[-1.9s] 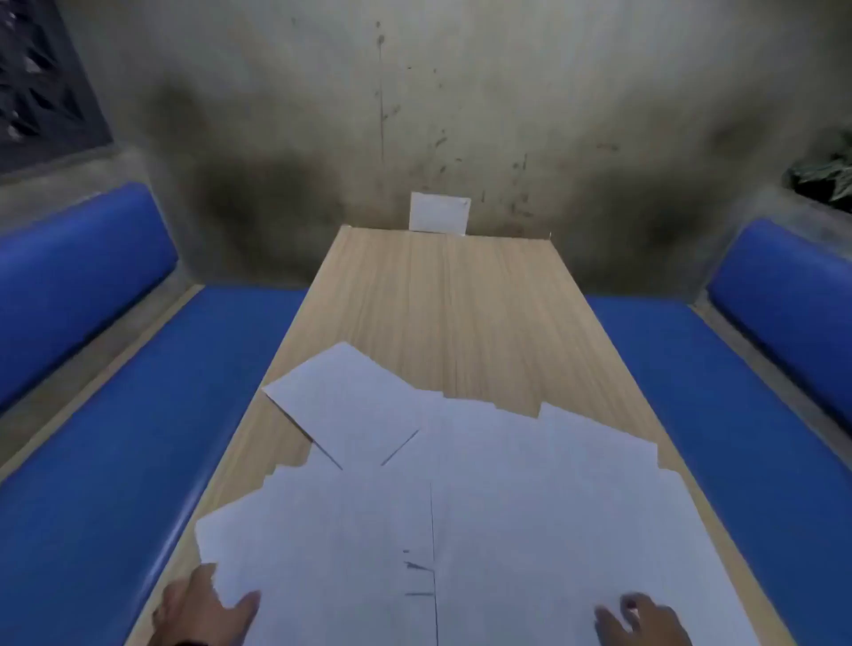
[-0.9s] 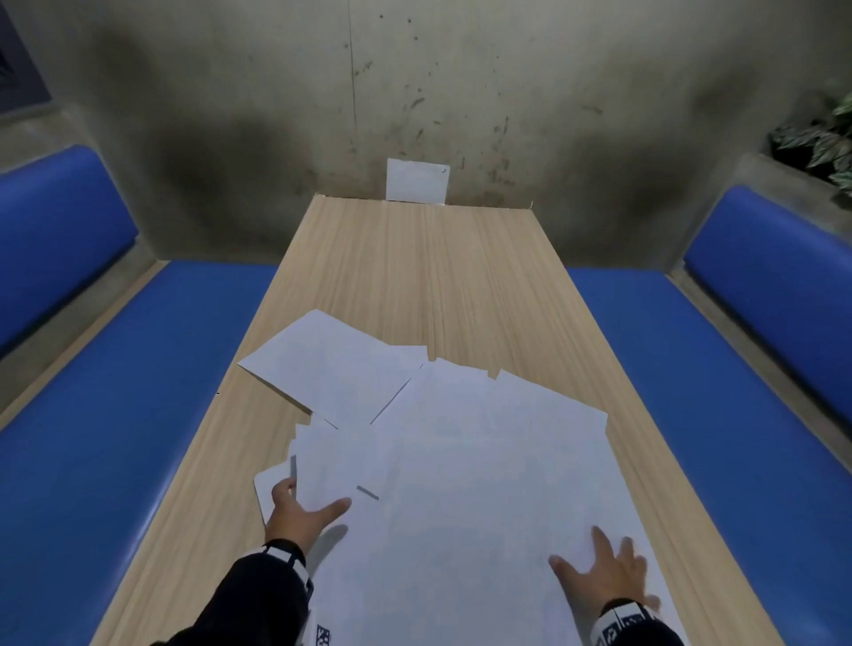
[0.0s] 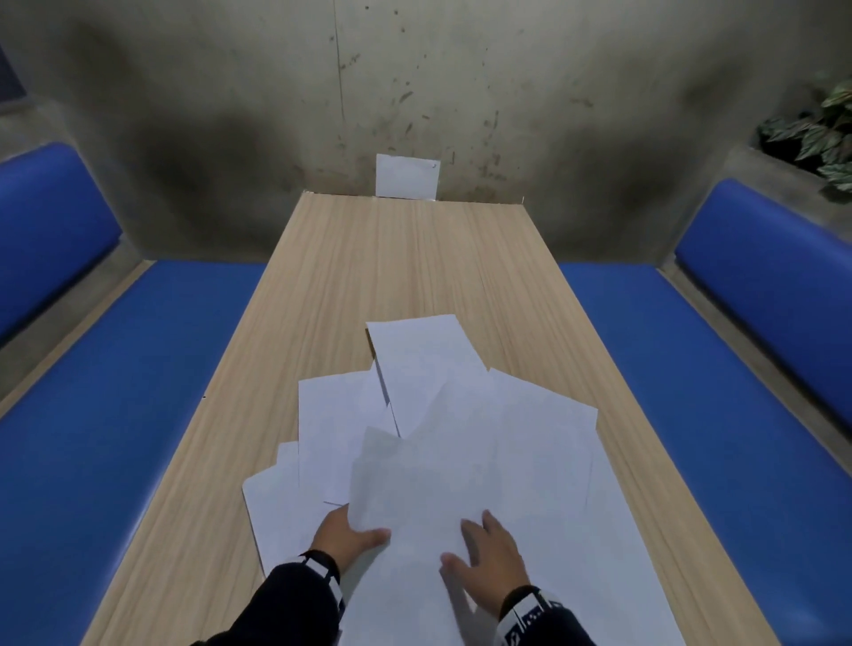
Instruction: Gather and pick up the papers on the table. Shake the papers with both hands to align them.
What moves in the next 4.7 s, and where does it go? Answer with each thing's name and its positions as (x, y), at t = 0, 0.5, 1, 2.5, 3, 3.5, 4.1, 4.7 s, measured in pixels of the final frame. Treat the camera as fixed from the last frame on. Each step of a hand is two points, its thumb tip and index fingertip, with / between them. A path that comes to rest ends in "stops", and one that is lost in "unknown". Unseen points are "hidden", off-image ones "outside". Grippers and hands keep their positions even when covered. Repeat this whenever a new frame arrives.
stack of white paper sheets: (446, 493) (463, 501) (452, 494) (517, 418) (504, 421) (485, 369) (461, 423) (461, 439)
left hand: (391, 533)/(382, 519) (379, 537)/(374, 529) (393, 542)/(391, 531) (388, 405)/(410, 389) (415, 466)/(395, 432) (376, 403)/(374, 396) (348, 475)/(368, 436) (387, 468)/(386, 411)
right hand: (444, 552)/(465, 517) (548, 537)/(576, 531) (501, 535)/(507, 515) (534, 512)/(535, 493) unknown

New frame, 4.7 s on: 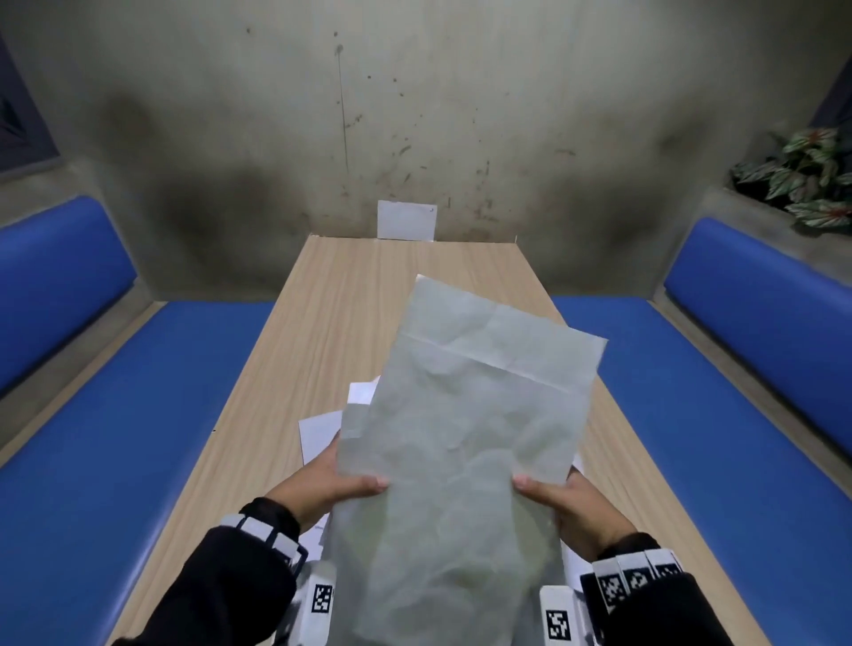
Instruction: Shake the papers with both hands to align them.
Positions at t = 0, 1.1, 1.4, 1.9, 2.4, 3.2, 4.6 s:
stack of white paper sheets: (459, 459) (471, 386) (451, 413) (489, 335) (452, 413) (414, 531) (404, 530)
left hand: (391, 486)/(390, 437) (394, 417)/(379, 373) (380, 436)/(381, 380) (398, 420)/(390, 398) (392, 426)/(388, 397) (300, 505)/(292, 497) (312, 558)/(299, 551)
right hand: (523, 503)/(498, 461) (515, 418)/(507, 414) (499, 451)/(497, 435) (511, 411)/(505, 393) (500, 425)/(505, 405) (568, 527)/(606, 540) (499, 553)/(505, 544)

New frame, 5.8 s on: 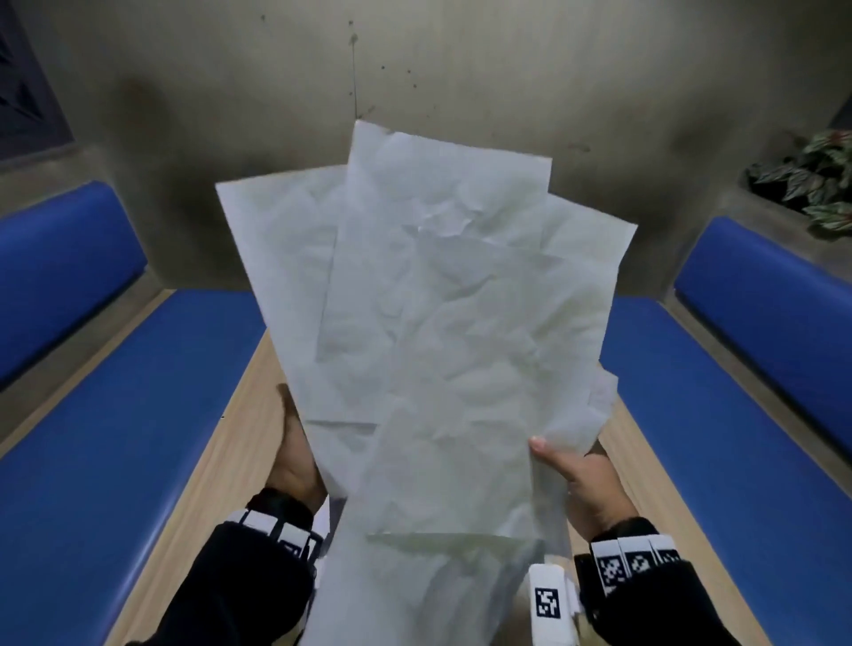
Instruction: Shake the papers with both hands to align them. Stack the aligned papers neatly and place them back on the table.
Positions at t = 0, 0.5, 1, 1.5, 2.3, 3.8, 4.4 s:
stack of white paper sheets: (433, 373) (444, 390) (438, 432) (446, 437) (423, 458) (420, 380) (409, 453)
left hand: (324, 370)/(369, 393) (387, 458)/(379, 439) (387, 449)/(376, 426) (385, 469)/(371, 416) (361, 477)/(354, 452) (332, 435)/(324, 402) (357, 456)/(340, 413)
right hand: (525, 433)/(522, 432) (501, 472)/(514, 428) (514, 446)/(538, 415) (496, 455)/(509, 420) (487, 484)/(486, 453) (475, 438)/(475, 422) (463, 452)/(468, 435)

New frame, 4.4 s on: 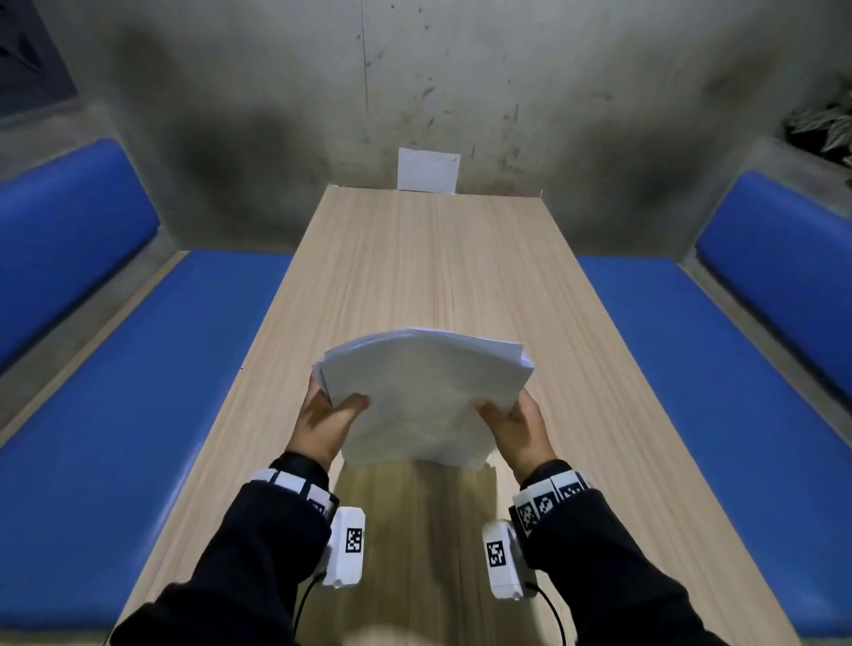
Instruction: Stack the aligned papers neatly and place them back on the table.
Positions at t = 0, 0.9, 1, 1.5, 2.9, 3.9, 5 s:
stack of white paper sheets: (421, 397) (423, 405) (422, 399) (421, 443) (448, 392) (438, 409) (427, 500)
left hand: (370, 398)/(353, 359) (331, 367)/(328, 350) (324, 365)/(323, 347) (342, 434)/(328, 402) (406, 359)/(421, 353) (382, 426)/(372, 400) (370, 509)/(349, 495)
right hand: (473, 397)/(478, 381) (523, 417)/(531, 371) (527, 411)/(520, 381) (493, 441)/(506, 416) (507, 361)/(517, 333) (480, 436)/(486, 403) (483, 517)/(496, 498)

